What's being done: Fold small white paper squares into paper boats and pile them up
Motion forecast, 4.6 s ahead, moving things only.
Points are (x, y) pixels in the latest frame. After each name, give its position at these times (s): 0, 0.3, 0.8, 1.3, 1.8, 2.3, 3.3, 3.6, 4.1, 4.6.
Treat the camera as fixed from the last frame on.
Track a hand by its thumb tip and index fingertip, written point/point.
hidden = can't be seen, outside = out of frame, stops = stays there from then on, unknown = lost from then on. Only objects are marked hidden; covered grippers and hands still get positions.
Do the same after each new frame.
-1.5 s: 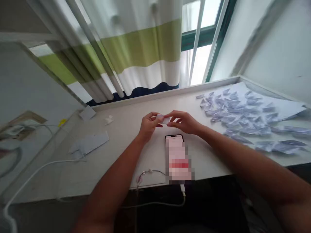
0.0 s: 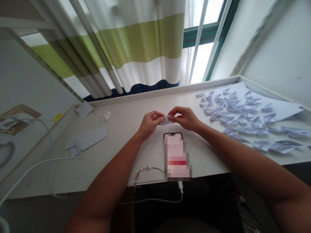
small folded white paper: (166, 120) (167, 121) (167, 121) (167, 122) (167, 117) (168, 116) (167, 112) (168, 114) (169, 114) (170, 115)
left hand: (168, 118)/(163, 118) (171, 119)/(164, 119) (171, 120)/(167, 115) (171, 120)/(168, 120) (166, 117)/(163, 117) (168, 116)/(162, 112) (166, 114)/(168, 111) (169, 114)/(171, 111) (169, 116)/(171, 115) (172, 119)/(174, 117)

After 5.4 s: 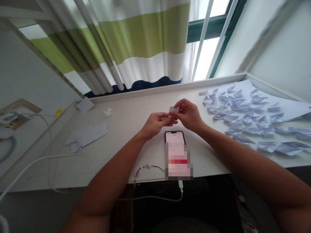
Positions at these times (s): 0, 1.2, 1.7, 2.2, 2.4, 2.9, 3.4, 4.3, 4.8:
small folded white paper: (173, 112) (171, 111) (170, 113) (169, 115) (167, 113) (167, 118) (164, 117) (167, 110) (167, 110)
left hand: (176, 118)/(176, 117) (174, 114)/(174, 119) (167, 116)/(169, 118) (170, 111)/(170, 111) (169, 111)/(168, 111) (170, 114)/(164, 116) (166, 109)/(164, 112) (170, 116)/(168, 110) (171, 114)/(170, 110)
right hand: (168, 113)/(175, 109) (170, 113)/(178, 117) (173, 104)/(170, 115) (169, 114)/(170, 113) (167, 113)/(164, 111) (165, 115)/(170, 118) (166, 122)/(167, 117) (170, 110)/(174, 113) (172, 108)/(174, 111)

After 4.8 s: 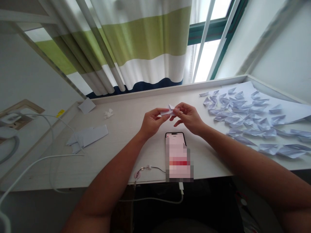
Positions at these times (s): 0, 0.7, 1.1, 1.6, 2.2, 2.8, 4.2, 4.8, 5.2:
left hand: (171, 115)/(170, 111) (170, 113)/(165, 108) (171, 114)/(167, 115) stops
right hand: (173, 109)/(175, 112) (170, 113)/(172, 113) (168, 116)/(169, 114) (170, 112)/(171, 116) (170, 111)/(171, 115) (169, 115)/(169, 114) (168, 116)/(172, 112) (168, 114)/(171, 117) (168, 118)/(172, 118)

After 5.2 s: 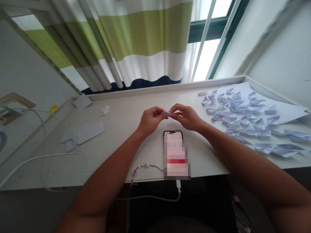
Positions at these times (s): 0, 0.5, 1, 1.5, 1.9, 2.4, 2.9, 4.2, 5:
small folded white paper: (167, 113) (165, 113) (166, 115) (163, 116) (164, 116) (164, 117) (164, 119) (167, 110) (168, 109)
left hand: (171, 114)/(165, 114) (171, 113)/(168, 114) (171, 114)/(169, 114) (167, 117)/(169, 114) (167, 116)/(169, 112) (168, 115)/(164, 115) (169, 114)/(164, 116) (166, 111)/(160, 106) (167, 109)/(164, 107)
right hand: (166, 116)/(170, 116) (166, 113)/(168, 112) (169, 112)/(170, 116) (168, 117)/(166, 120) (167, 119)/(168, 120) (168, 120)/(168, 122) (165, 122)/(168, 126) (168, 112)/(170, 117) (171, 110)/(172, 115)

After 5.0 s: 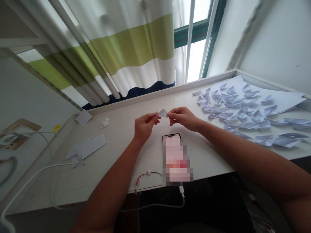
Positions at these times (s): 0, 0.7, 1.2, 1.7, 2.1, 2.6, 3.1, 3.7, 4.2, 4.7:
small folded white paper: (163, 114) (164, 113) (166, 121) (165, 121) (162, 120) (162, 119) (162, 117) (164, 119) (165, 120) (166, 117)
left hand: (161, 115)/(159, 113) (164, 120)/(164, 122) (167, 124)/(167, 119) (168, 122)/(165, 116) (168, 120)/(165, 118) (163, 119)/(165, 113) (167, 120)/(162, 113) (171, 123)/(166, 118) (165, 115)/(165, 120) (166, 114)/(165, 118)
right hand: (165, 116)/(168, 119) (166, 112)/(166, 109) (163, 120)/(164, 118) (163, 120)/(161, 118) (162, 121)/(160, 120) (163, 118)/(162, 118) stops

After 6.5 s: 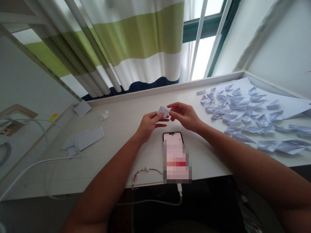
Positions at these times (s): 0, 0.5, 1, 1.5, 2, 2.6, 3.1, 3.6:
left hand: (166, 112)/(168, 114) (163, 110)/(164, 113) (165, 109)/(166, 114) (168, 115)/(169, 116) (167, 114)/(167, 115) (169, 114)/(167, 116) (168, 111)/(161, 110) (168, 113)/(164, 113)
right hand: (166, 113)/(166, 109) (165, 117)/(165, 111) (164, 117)/(166, 112) (166, 113)/(171, 112) (164, 113)/(168, 114) (165, 114)/(167, 116) (164, 113)/(162, 107) (165, 112)/(163, 114)

